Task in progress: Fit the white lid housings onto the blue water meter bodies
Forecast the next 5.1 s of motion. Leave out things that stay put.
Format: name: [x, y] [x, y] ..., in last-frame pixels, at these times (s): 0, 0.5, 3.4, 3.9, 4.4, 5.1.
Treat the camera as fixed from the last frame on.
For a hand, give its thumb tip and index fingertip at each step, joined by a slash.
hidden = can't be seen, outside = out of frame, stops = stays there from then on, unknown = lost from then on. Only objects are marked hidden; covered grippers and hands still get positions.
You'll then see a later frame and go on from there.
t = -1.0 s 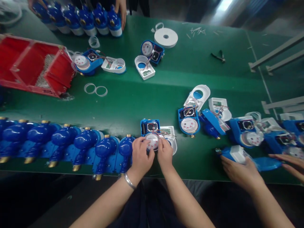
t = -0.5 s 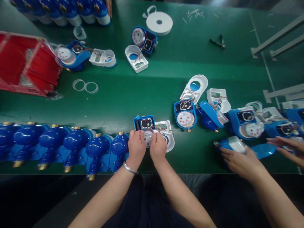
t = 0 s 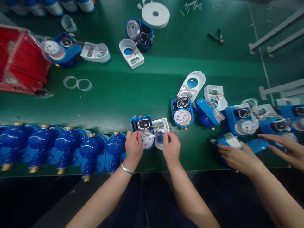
blue water meter body: [143, 130] [143, 128] [156, 141] [157, 142] [156, 144] [155, 144]
white lid housing with blue cap: [161, 132] [162, 133] [182, 151] [170, 146] [168, 144] [164, 143]
left hand: [140, 132]/[142, 133] [157, 142]/[155, 134] [153, 135]/[154, 135] [163, 141]/[157, 129] [158, 138]/[155, 136] [155, 131]/[155, 133]
right hand: [164, 133]/[163, 134] [168, 131]/[170, 131] [229, 183]/[239, 173] [170, 148]/[171, 130] [169, 147]/[171, 130] [163, 150]/[167, 131]

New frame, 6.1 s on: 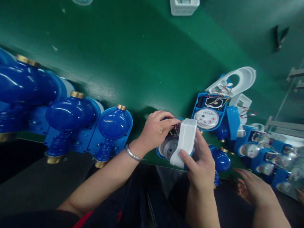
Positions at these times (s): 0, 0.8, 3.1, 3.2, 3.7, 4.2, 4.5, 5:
blue water meter body: [167, 141] [162, 139] [151, 190] [154, 205] [143, 144] stops
white lid housing with blue cap: [178, 140] [178, 140] [165, 175] [163, 175] hidden hidden hidden hidden
assembled blue water meter with white lid: [219, 161] [219, 161] [219, 161] [219, 161] [219, 161] [207, 161] [189, 154] [167, 145]
left hand: [173, 125]/[179, 123] [167, 121]/[170, 124] [169, 139]/[171, 144] [163, 144]/[166, 152] [134, 171]/[132, 158] [138, 165]/[136, 152] [80, 69]/[87, 66] outside

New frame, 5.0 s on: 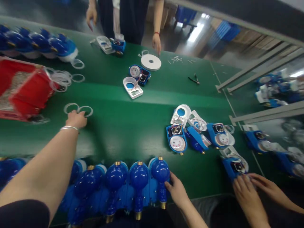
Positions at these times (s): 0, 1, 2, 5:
blue water meter body: [176, 139] [176, 162] [172, 159] [181, 170]
white lid housing with blue cap: [181, 115] [181, 115] [181, 115] [213, 180]
translucent plastic ring: [72, 109] [189, 175] [186, 173] hidden
left hand: [88, 116]/[86, 112] [185, 184]/[185, 183] [183, 168]/[180, 169] [203, 181]/[195, 166]
right hand: [168, 177]/[168, 167] [194, 172]/[189, 164] [189, 166]/[185, 168] [229, 184]/[225, 166]

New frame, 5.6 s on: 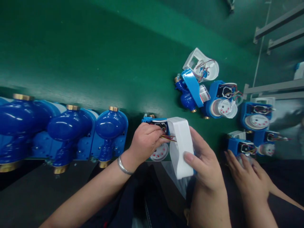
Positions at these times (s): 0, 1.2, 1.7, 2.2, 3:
blue water meter body: [156, 136] [147, 128] [148, 127] [149, 129] [146, 130]
white lid housing with blue cap: [181, 147] [160, 133] [161, 132] [161, 134] [163, 143]
left hand: [169, 139]/[165, 135] [150, 125]/[152, 118] [155, 129]/[151, 117] [150, 127]/[151, 117] [156, 130]/[148, 117]
right hand: [184, 151]/[188, 128] [157, 145]/[164, 128] [157, 143]/[165, 126] [158, 143]/[165, 126] [169, 163]/[166, 148]

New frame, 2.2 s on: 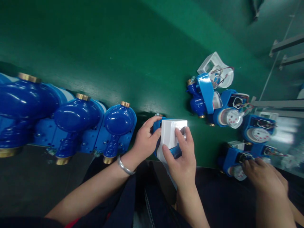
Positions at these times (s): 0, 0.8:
white lid housing with blue cap: [173, 137] [171, 144]
left hand: [160, 128]/[162, 118] [166, 132]/[159, 118]
right hand: [166, 146]/[176, 129] [176, 167]/[176, 152]

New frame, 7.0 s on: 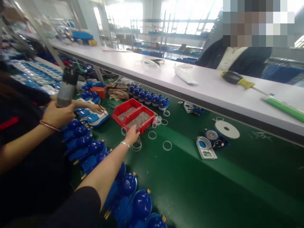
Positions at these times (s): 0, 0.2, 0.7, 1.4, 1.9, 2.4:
red bin of screws: [133, 116] [133, 116] [137, 121] stops
bunch of translucent plastic rings: [157, 120] [157, 120] [157, 120] [163, 128] [198, 169] [200, 172]
left hand: [139, 132]/[136, 125] [142, 130]/[142, 129] [137, 134]/[137, 132] [144, 160]/[143, 151] [165, 146]/[165, 137] [149, 136]/[147, 137]

